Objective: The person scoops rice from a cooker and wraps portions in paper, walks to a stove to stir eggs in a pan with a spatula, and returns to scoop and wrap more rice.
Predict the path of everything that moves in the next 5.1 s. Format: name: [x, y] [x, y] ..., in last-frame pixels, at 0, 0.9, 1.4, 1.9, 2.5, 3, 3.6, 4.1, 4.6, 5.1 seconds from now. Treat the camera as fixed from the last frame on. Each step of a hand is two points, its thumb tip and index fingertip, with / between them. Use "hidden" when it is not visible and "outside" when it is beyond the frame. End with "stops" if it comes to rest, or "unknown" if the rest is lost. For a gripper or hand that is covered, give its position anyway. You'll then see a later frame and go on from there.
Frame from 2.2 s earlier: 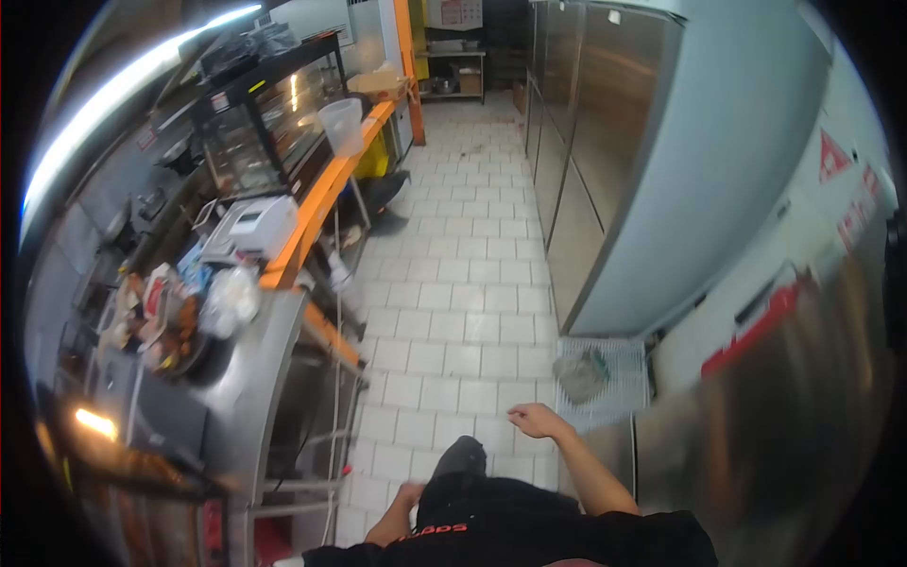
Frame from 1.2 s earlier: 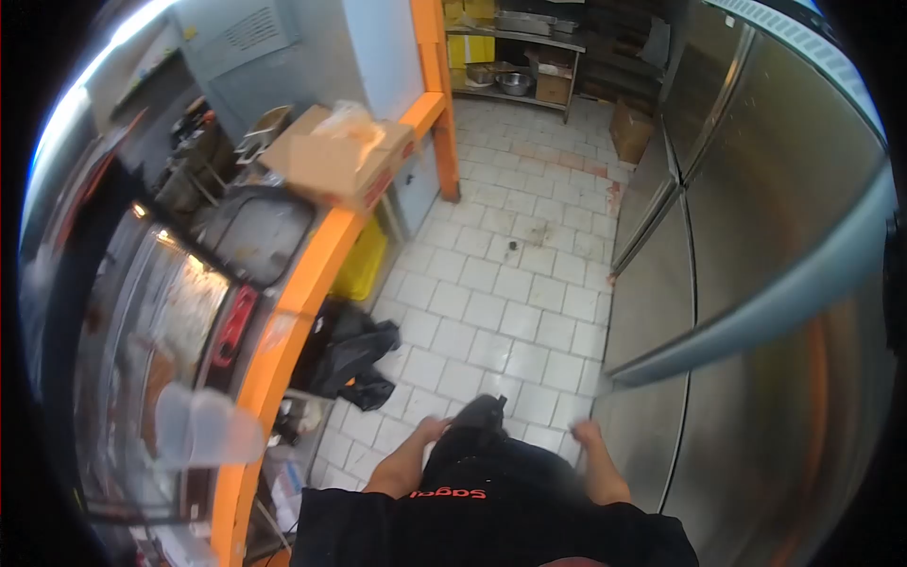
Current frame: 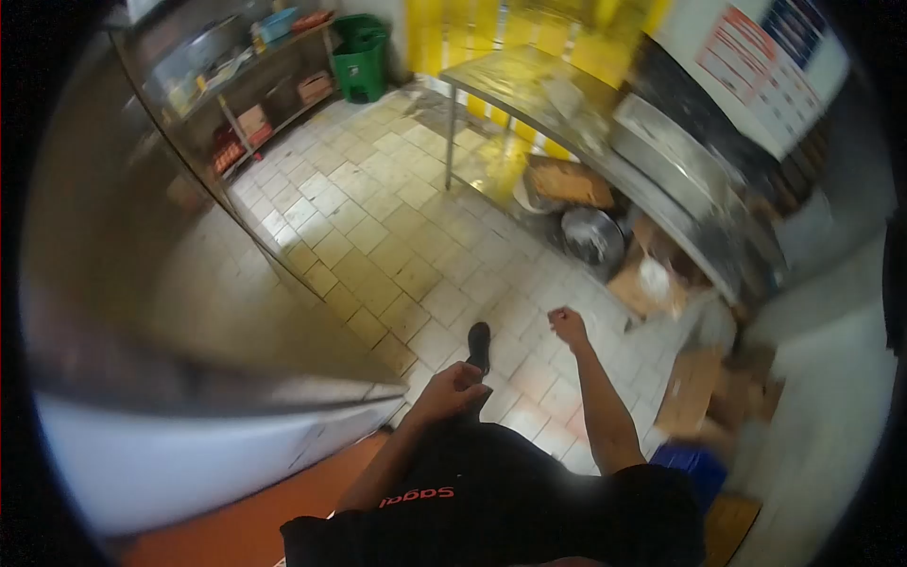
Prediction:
yellow-orange spatula: hidden [159, 128] [159, 128] [159, 128] [156, 128] [144, 100] stops
left hand: [484, 386]/[475, 371] [363, 181]/[361, 189] [289, 150]/[279, 164] [201, 140]/[196, 153] [134, 127]/[132, 129] [143, 113]/[146, 113] stops
right hand: [552, 319]/[552, 321] [380, 75]/[383, 77] [298, 76]/[300, 77] [190, 94]/[192, 96] [156, 121]/[158, 118] [141, 92]/[142, 93] stops

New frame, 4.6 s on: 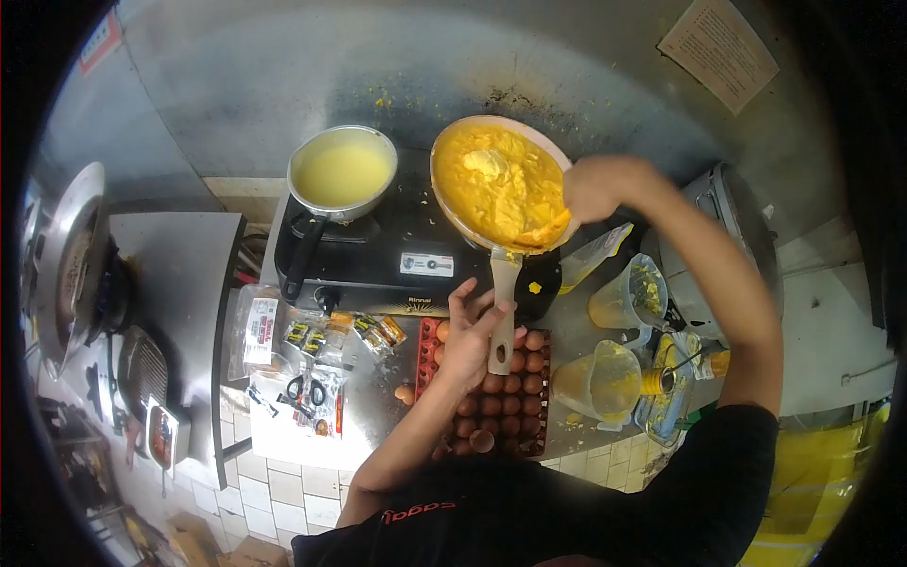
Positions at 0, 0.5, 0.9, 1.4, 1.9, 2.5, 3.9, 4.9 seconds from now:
yellow-orange spatula: [550, 227] [541, 157] [563, 225] [528, 156] [547, 147] [556, 163] [506, 144] [504, 211]
left hand: [506, 306]/[480, 284] [518, 312]/[506, 302] [513, 304]/[511, 305] [510, 305]/[515, 301] [510, 310]/[516, 302] [509, 303]/[513, 302] [513, 305]/[511, 309] [514, 304]/[512, 311]
right hand: [583, 211]/[594, 211] [572, 157]/[572, 159] [600, 213]/[603, 211] [561, 167]/[549, 154] [594, 177]/[583, 166] [601, 180]/[589, 173] [527, 161]/[531, 160] [557, 184]/[550, 186]

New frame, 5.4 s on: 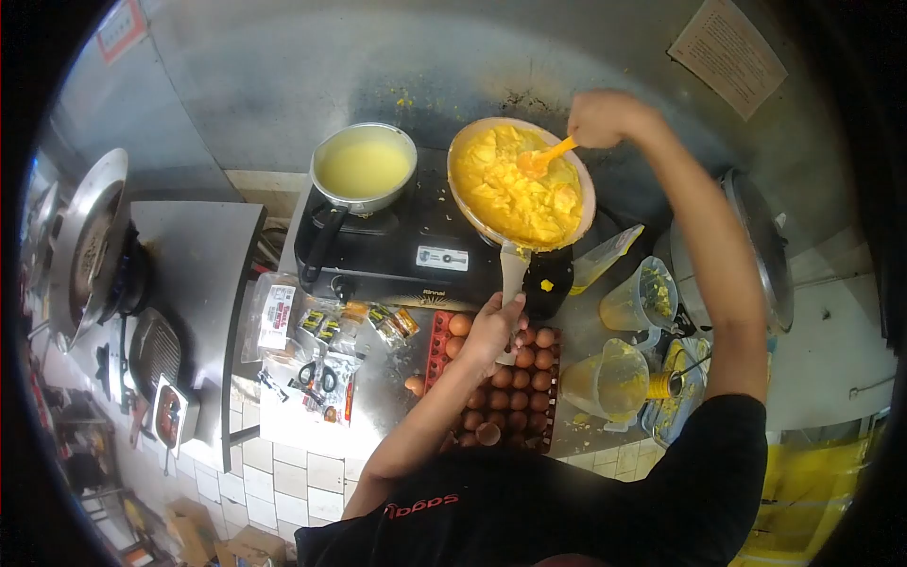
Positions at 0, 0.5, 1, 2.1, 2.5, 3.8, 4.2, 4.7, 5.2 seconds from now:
yellow-orange spatula: [548, 155] [553, 174] [569, 225] [585, 204] [574, 162] [499, 163] [570, 146] [501, 143] [554, 152]
beige frying pan with eggs: [520, 184] [526, 184] [524, 183] [516, 183] [505, 195] [514, 190] [521, 183] stops
right hand: [586, 144]/[586, 145] [584, 173]/[586, 173] [605, 214]/[605, 209] [628, 200]/[623, 200] [594, 159]/[591, 151] [521, 153]/[509, 146] [596, 136]/[585, 135] [524, 138]/[516, 134] [587, 135]/[587, 134]

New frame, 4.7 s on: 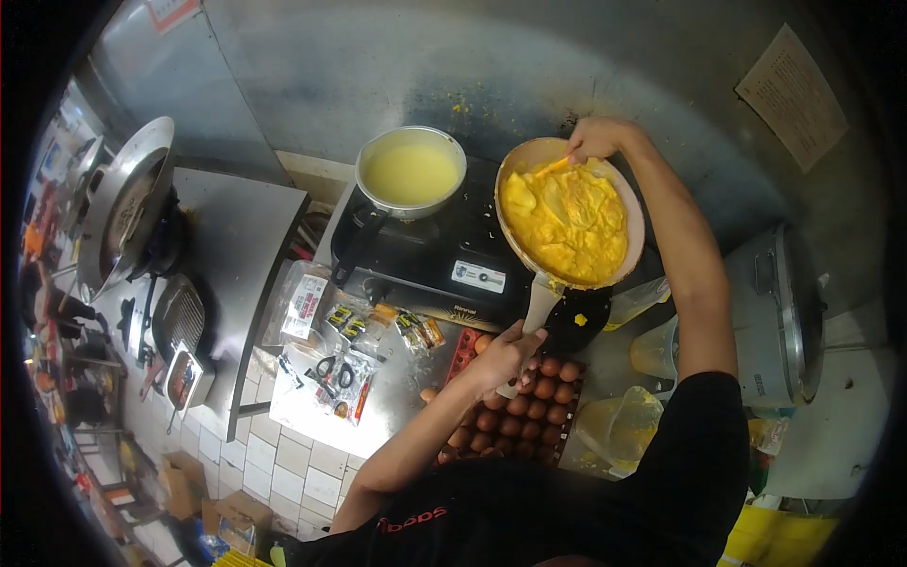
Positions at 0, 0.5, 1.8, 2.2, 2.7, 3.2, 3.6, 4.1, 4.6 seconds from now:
yellow-orange spatula: [554, 166] [606, 187] [600, 240] [625, 193] [570, 145] [631, 267] [564, 261] [527, 243] [525, 163]
right hand: [578, 164]/[570, 158] [643, 173]/[642, 172] [650, 223]/[651, 223] [669, 187]/[672, 187] [628, 143]/[597, 132] [658, 275]/[660, 275] [593, 268]/[606, 265] [556, 241]/[575, 239] [542, 162]/[545, 168]

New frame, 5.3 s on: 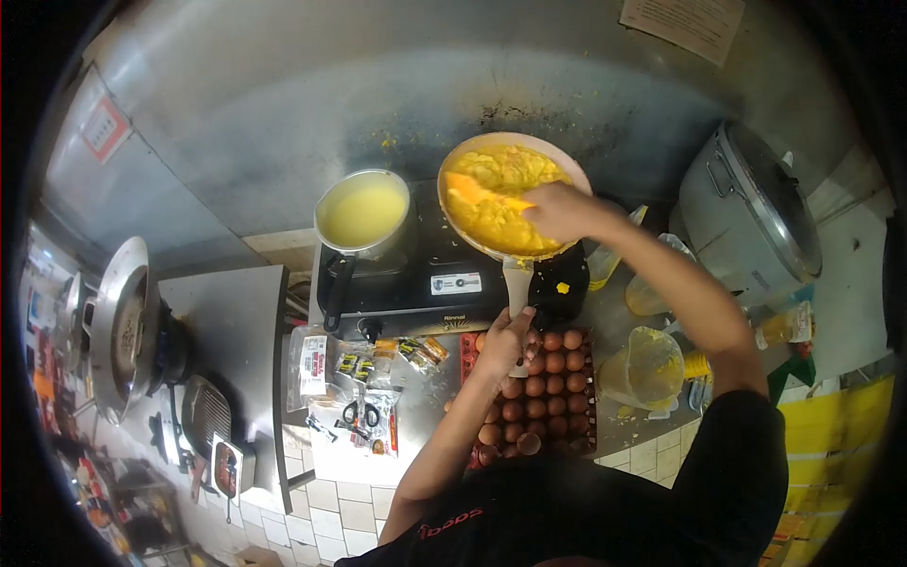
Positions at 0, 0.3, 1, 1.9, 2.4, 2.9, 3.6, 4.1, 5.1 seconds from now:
yellow-orange spatula: [489, 197] [491, 158] [535, 162] [515, 215] [516, 188] [539, 212] [533, 178] [540, 208] [546, 156]
beige frying pan with eggs: [514, 196] [517, 196] [510, 195] [507, 198] [500, 200] stops
right hand: [529, 212]/[532, 209] [495, 192]/[497, 197] [544, 165]/[543, 162] [546, 219]/[553, 215] [548, 197]/[557, 196] [545, 202]/[554, 199] [561, 164]/[575, 167] [569, 191]/[582, 193] [572, 154]/[574, 150]

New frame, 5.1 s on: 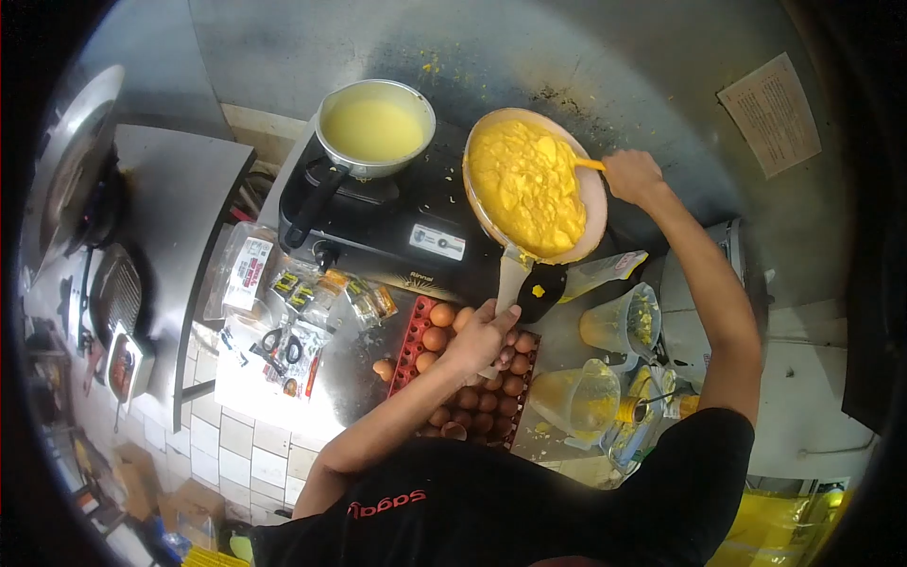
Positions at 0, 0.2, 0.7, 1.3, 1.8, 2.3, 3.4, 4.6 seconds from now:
yellow-orange spatula: [588, 164] [589, 154] [541, 146] [541, 135] [590, 182] [591, 203] [538, 183] [587, 174]
right hand: [615, 177]/[617, 174] [633, 166]/[630, 161] [558, 160]/[554, 152] [567, 135]/[570, 139] [635, 180]/[644, 182] [601, 222]/[601, 218] [564, 203]/[565, 203] [630, 180]/[632, 177]

